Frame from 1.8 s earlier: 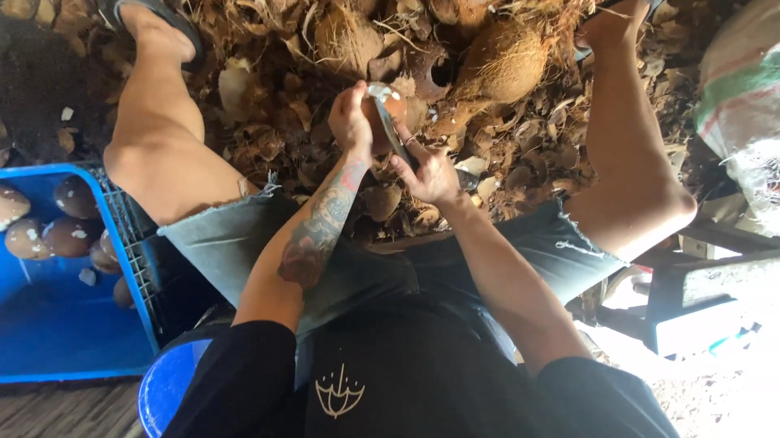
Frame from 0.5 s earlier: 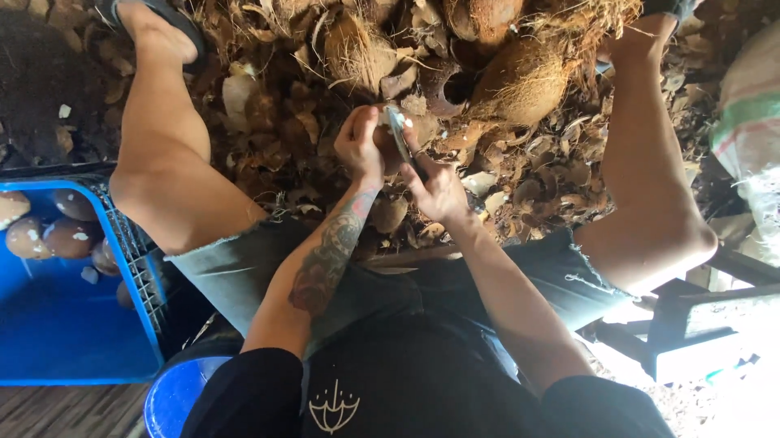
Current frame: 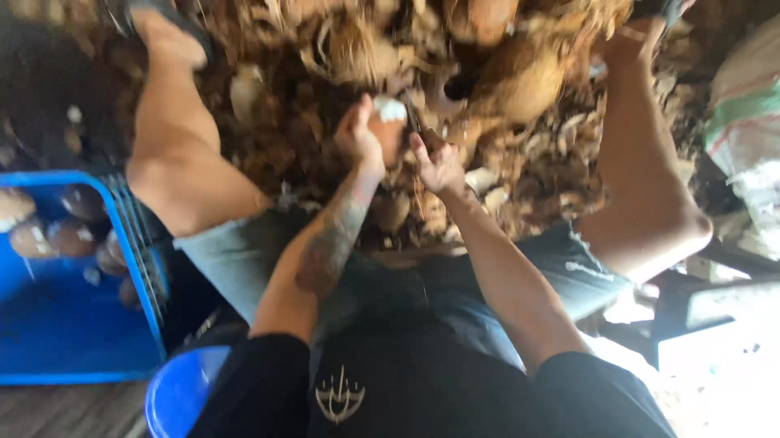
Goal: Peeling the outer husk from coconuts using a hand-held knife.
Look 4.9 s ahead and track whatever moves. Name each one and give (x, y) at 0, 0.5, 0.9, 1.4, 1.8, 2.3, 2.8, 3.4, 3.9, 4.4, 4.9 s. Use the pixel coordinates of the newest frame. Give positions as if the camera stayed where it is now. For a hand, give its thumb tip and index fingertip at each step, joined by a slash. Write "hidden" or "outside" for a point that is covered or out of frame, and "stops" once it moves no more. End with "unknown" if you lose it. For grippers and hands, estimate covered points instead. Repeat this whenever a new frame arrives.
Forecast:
smooth brown shelled coconut: (383, 131) (378, 129) (385, 118) (390, 105) (390, 111) (384, 117) (382, 126) (346, 146) (349, 147) (327, 152) (59, 243)
curved knife: (416, 127) (413, 114) (383, 144) (388, 108) (400, 81) (437, 135) (416, 129) (412, 140) (412, 232) stops
left hand: (367, 98)/(370, 106) (365, 93)/(372, 109) (362, 82)/(369, 100) (372, 67)/(372, 84) (381, 67)/(376, 82) (362, 80)/(361, 87) (368, 94)/(360, 97) (321, 109)/(335, 109) (316, 108)/(334, 108) (252, 129)/(296, 109) unknown
right hand: (405, 133)/(406, 125) (413, 113)/(413, 96) (382, 169)/(390, 144) (383, 125)/(392, 89) (390, 93)/(402, 83) (427, 143)/(423, 132) (411, 144)/(412, 149) (416, 137)/(434, 103) (412, 110)/(408, 112) (354, 138)/(356, 134) (136, 216)/(63, 180)

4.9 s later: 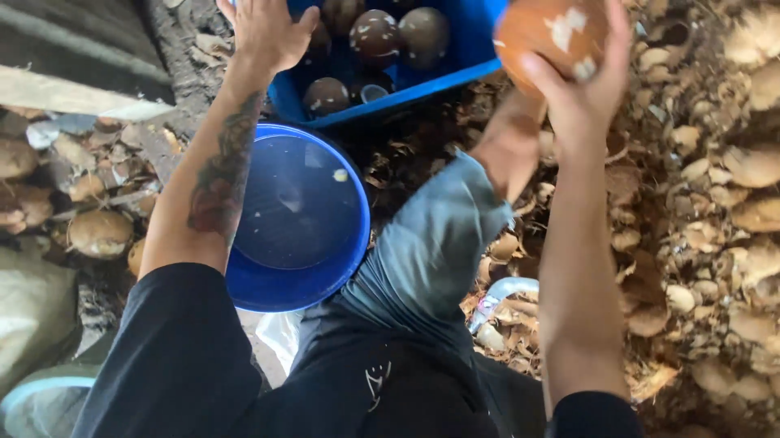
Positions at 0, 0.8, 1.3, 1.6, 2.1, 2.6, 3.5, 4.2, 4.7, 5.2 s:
smooth brown shelled coconut: (555, 39) (400, 61) (483, 46) stops
curved knife: (497, 296) (497, 296) (497, 296) (497, 296) (625, 274) (599, 263) outside outside outside outside
hairy coconut: hidden hidden hidden hidden hidden (627, 248) (595, 227) (588, 246) (631, 231) (643, 193)
right hand: (527, 66)/(599, 3) (405, 104)/(415, 38) (433, 49)/(434, 29) (647, 71)/(656, 47) (594, 294)/(608, 289) (548, 293)/(588, 276) (766, 435)/(777, 426) (739, 415)/(741, 411) outside/(747, 437) outside

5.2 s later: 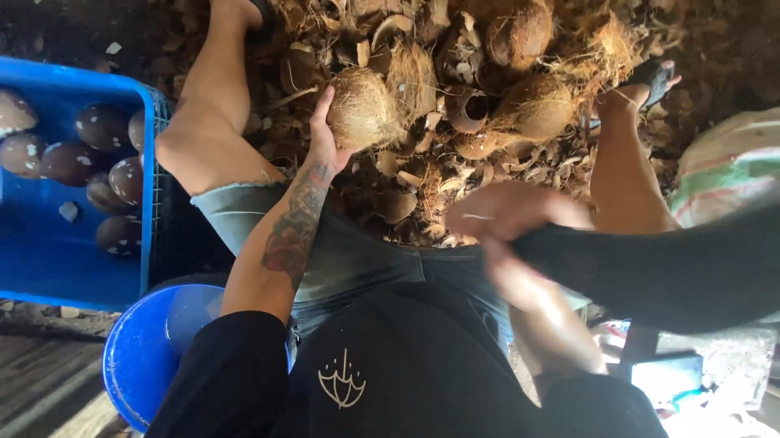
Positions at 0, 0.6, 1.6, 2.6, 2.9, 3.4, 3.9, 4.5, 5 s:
curved knife: (646, 274) (597, 235) (448, 164) (445, 174) stops
hairy coconut: (361, 109) (352, 111) (359, 108) (396, 160) (389, 171) (388, 161) (399, 174) (382, 155) (388, 151)
tuft of husk fibre: hidden hidden hidden hidden hidden (435, 137) (542, 85) (601, 55) (598, 57)
left hand: (330, 81)/(349, 84) (319, 84)/(331, 86) (325, 90)/(344, 85) (390, 118)/(395, 124) (392, 127)/(400, 138) (388, 123)/(407, 122) (395, 163)/(444, 139) (348, 127)/(384, 116) (364, 117)/(389, 127)
right hand: (490, 236)/(489, 231) (436, 217)/(437, 216) (462, 212)/(441, 194) (437, 125)/(434, 127) (399, 121)/(390, 158) (495, 72)/(469, 114) (636, 45)/(622, 7) (603, 51)/(630, 42) (380, 127)/(386, 102)

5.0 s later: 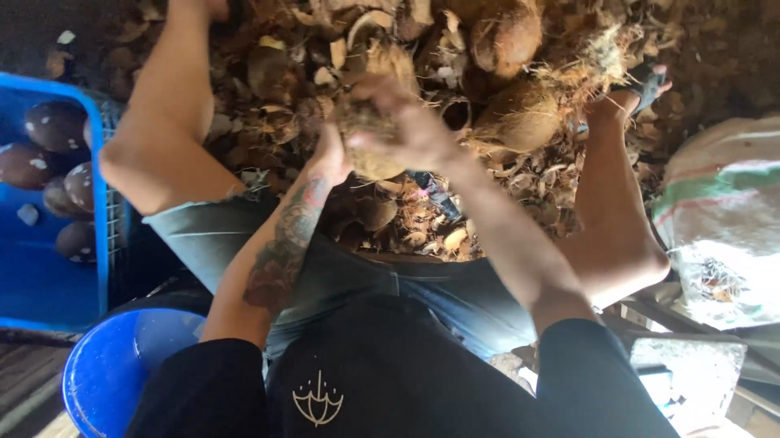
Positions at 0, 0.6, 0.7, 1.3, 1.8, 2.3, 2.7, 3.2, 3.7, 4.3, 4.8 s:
hairy coconut: (372, 140) (400, 142) (398, 170) (456, 115) (399, 98) (401, 102) (392, 140) (409, 160) (393, 120) (423, 126) (391, 131)
tuft of husk fibre: hidden (452, 111) (453, 125) (607, 29) (687, 45) hidden hidden hidden hidden hidden hidden
left hand: (344, 102)/(373, 113) (364, 107)/(383, 96) (382, 129)/(414, 122) (435, 129)/(442, 97) (369, 75)/(396, 75) (376, 62)/(404, 77) (374, 95)/(397, 102) (392, 146)/(444, 113) (369, 90)/(389, 99) (394, 108)/(413, 93) (355, 99)/(401, 86)
right hand: (358, 125)/(365, 93) (502, 30)/(477, 101) (505, 27)/(488, 111) (655, 40)/(658, 13) (748, 40)/(740, 53) (530, 42)/(523, 24) (450, 54)/(442, 83) (669, 41)/(707, 18) (383, 140)/(398, 116) (564, 60)/(545, 61) (420, 140)/(431, 107)

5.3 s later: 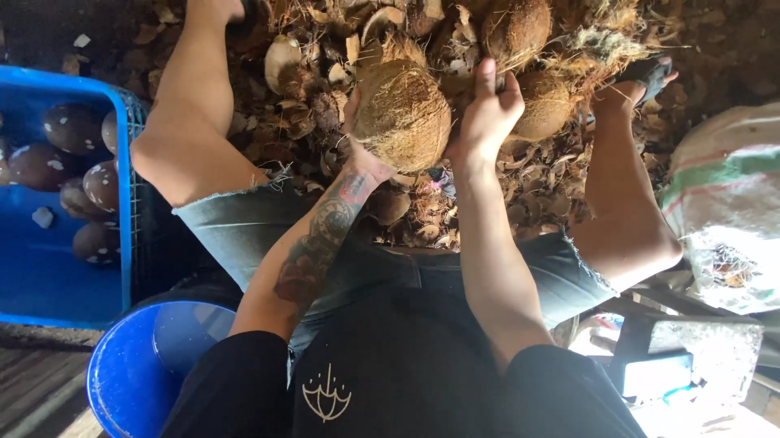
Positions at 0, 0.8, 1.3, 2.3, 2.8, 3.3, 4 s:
curved knife: (441, 179) (441, 179) (441, 179) (424, 132) (519, 165) (502, 202) (421, 127)
hairy coconut: (400, 117) (396, 138) (359, 120) (337, 93) (348, 97) (348, 100) (356, 102)
left hand: (382, 89)/(423, 78) (408, 159)/(396, 120) (323, 90)/(357, 77) (294, 68)/(319, 67) (317, 75)/(343, 72) (330, 81)/(340, 70) (328, 81)/(347, 73)
right hand: (490, 61)/(476, 67) (504, 73)/(477, 90) unknown

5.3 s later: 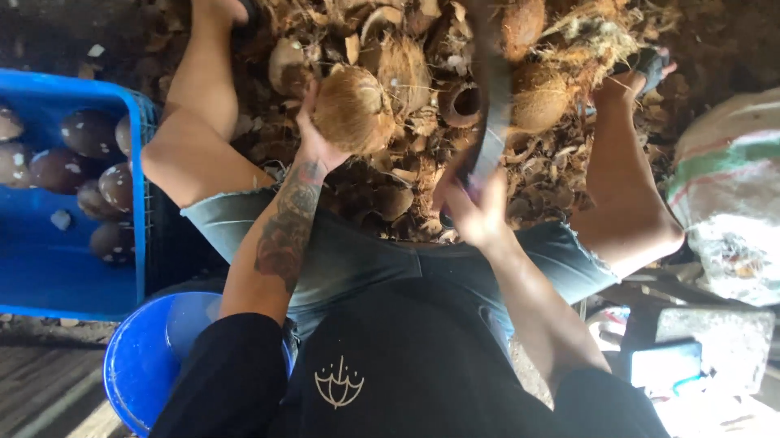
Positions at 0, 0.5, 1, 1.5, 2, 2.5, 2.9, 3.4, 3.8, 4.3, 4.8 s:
curved knife: (491, 116) (417, 144) (399, 154) (403, 129) (401, 147) (560, 175) (448, 134) (409, 159) (508, 174) (441, 136) (619, 218)
hairy coconut: (351, 109) (359, 122) (351, 126) (343, 113) (341, 115) (346, 110) (336, 104) (350, 122) (346, 112) (355, 123) (357, 125)
left hand: (314, 82)/(346, 83) (319, 88)/(350, 95) (326, 93)/(363, 112) (313, 82)/(338, 84) (311, 73)/(349, 87) (317, 91)/(332, 78) (293, 80)/(323, 69) (327, 95)/(337, 85) (308, 90)/(330, 82) (301, 96)/(336, 90) (337, 98)/(349, 97)
right hand: (445, 181)/(439, 196) (418, 203)/(420, 226) (415, 209)/(417, 207) (388, 196)/(392, 194) (423, 199)/(418, 202) (426, 208)/(430, 206) (429, 187)/(425, 201) (402, 206)/(404, 227) (416, 220)/(416, 219) (420, 200)/(415, 198) (444, 192)/(452, 196)

